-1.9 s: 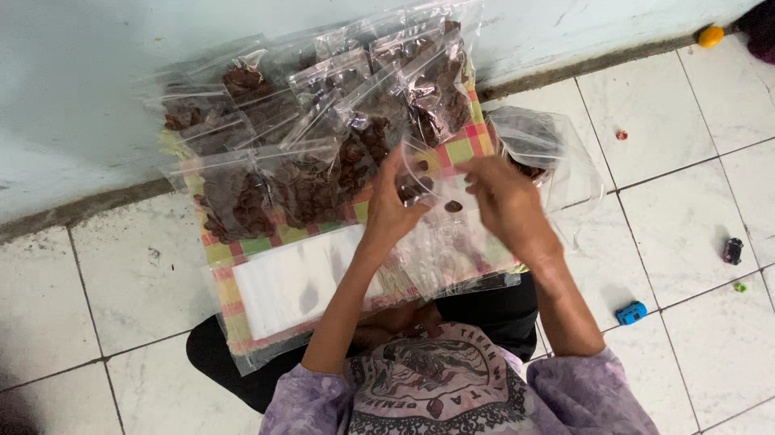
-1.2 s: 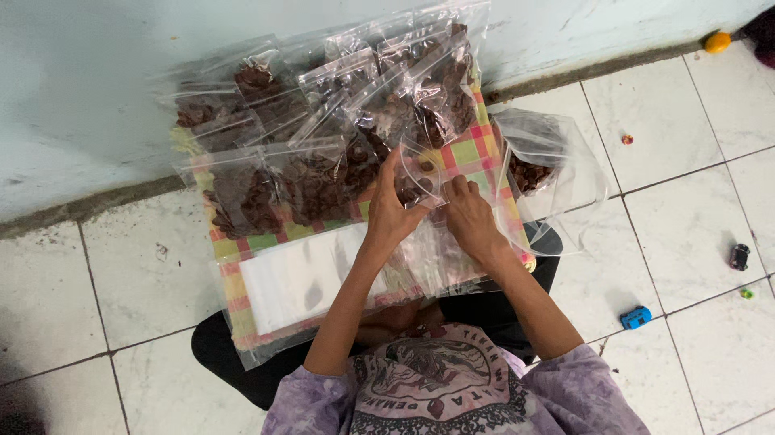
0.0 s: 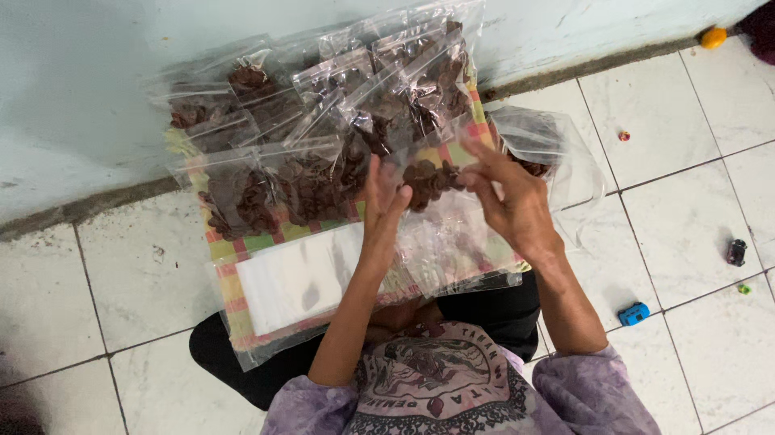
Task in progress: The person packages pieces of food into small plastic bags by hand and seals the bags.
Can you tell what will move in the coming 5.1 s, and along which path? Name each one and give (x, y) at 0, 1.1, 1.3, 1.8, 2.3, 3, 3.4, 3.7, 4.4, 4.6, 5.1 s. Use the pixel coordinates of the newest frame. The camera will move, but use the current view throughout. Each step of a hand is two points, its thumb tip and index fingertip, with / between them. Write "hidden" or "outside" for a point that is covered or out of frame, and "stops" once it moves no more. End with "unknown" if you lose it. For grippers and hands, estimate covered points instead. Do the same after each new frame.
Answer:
small clear zip bag of chocolate flakes: (436, 179) (435, 195) (433, 190) (440, 192) (440, 197) (439, 204) (408, 176) (407, 165) (407, 174) stops
left hand: (409, 186)/(375, 155) (413, 204)/(411, 185) (404, 198)/(405, 183) (412, 202)/(413, 183) (416, 205)/(415, 183) (427, 216)/(425, 201) (398, 203)/(404, 191) (390, 178)/(404, 188) (385, 192)/(404, 188) stops
right hand: (462, 175)/(462, 139) (476, 205)/(482, 154) (465, 209)/(463, 158) (471, 212)/(457, 169) (468, 208)/(457, 155) (458, 222)/(447, 159) (538, 198)/(526, 186) (542, 186)/(530, 183) (522, 142)/(520, 133) (520, 156)/(525, 149) (511, 169)/(527, 169)

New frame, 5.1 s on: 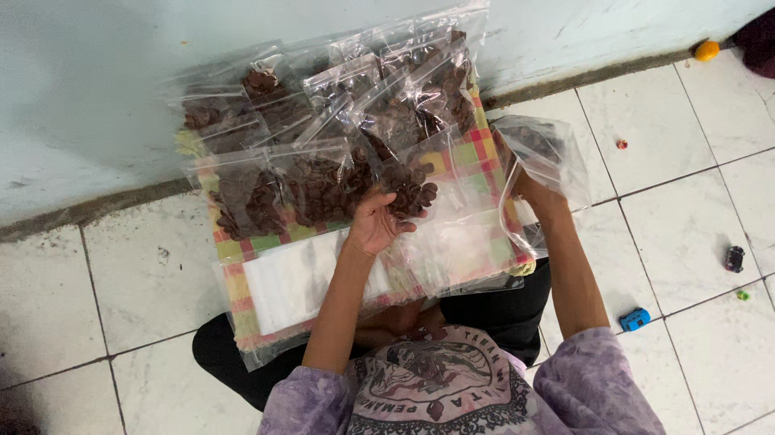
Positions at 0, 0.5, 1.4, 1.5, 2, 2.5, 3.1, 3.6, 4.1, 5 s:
small clear zip bag of chocolate flakes: (415, 181) (420, 183) (423, 187) (423, 187) (428, 193) stops
round chocolate flake: hidden (534, 186) (474, 179) (473, 181) (457, 204) (474, 190) stops
right hand: (511, 176)/(527, 176) (529, 192)/(538, 182) (468, 186)/(470, 176) (471, 186)/(472, 177) (464, 212)/(457, 202) (500, 198)/(491, 189) (513, 161)/(504, 153) (521, 166)/(519, 154) (514, 173)/(519, 158) (537, 197)/(535, 192)

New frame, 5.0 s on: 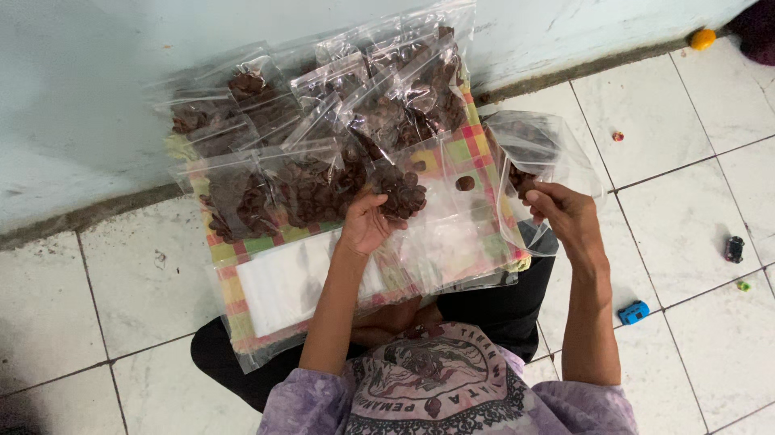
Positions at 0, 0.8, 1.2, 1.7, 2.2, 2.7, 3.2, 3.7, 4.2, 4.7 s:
round chocolate flake: (465, 184) (432, 192) stops
large chocolate flake: (526, 191) (475, 184) (474, 178) (468, 174) (469, 183) (465, 190) (478, 182) (465, 193) (466, 193) (468, 185)
right hand: (531, 192)/(529, 187) (475, 188)/(472, 179) (478, 183)/(472, 175) (469, 179)/(467, 174) (473, 186)/(464, 182) (470, 191)/(464, 190) (484, 182)/(477, 185) (472, 194)/(461, 193) (474, 194)/(464, 197) (474, 185)/(470, 194)

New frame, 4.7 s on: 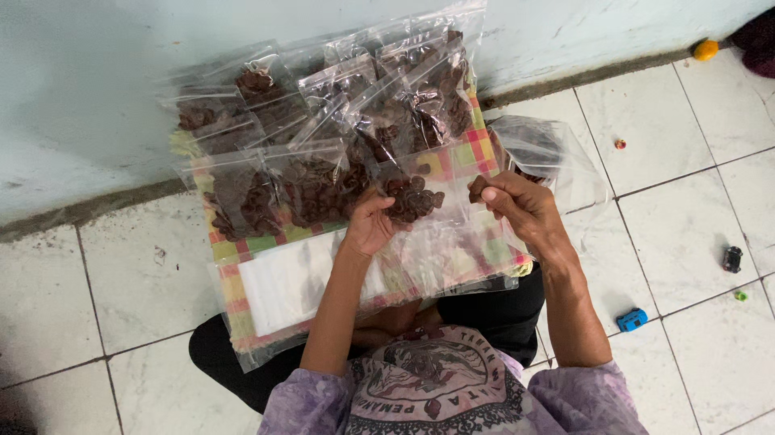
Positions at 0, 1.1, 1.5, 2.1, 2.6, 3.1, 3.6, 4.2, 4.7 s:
large chocolate flake: (477, 188) (499, 200) (499, 204) (508, 210) (503, 204) (496, 201) (480, 186) (486, 183) (489, 190)
right hand: (483, 189)/(479, 198) (502, 203)/(496, 205) (504, 205)/(496, 207) (515, 210)/(509, 214) (510, 206)/(502, 208) (502, 204)/(495, 207) (484, 192)/(481, 186) (493, 185)/(487, 184) (502, 190)/(484, 183)

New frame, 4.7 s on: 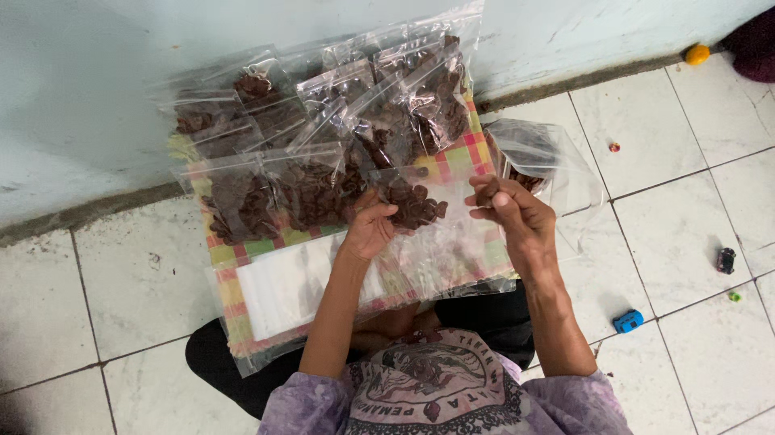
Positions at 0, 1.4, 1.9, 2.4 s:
large chocolate flake: (486, 193) (466, 200) (464, 200) (447, 214)
left hand: (391, 209)/(405, 200) (401, 215)/(413, 203) (411, 226)/(420, 202) (410, 224)/(419, 200)
right hand: (499, 193)/(480, 186) (469, 206)/(465, 195) (456, 210)/(461, 197) (462, 208)/(454, 201)

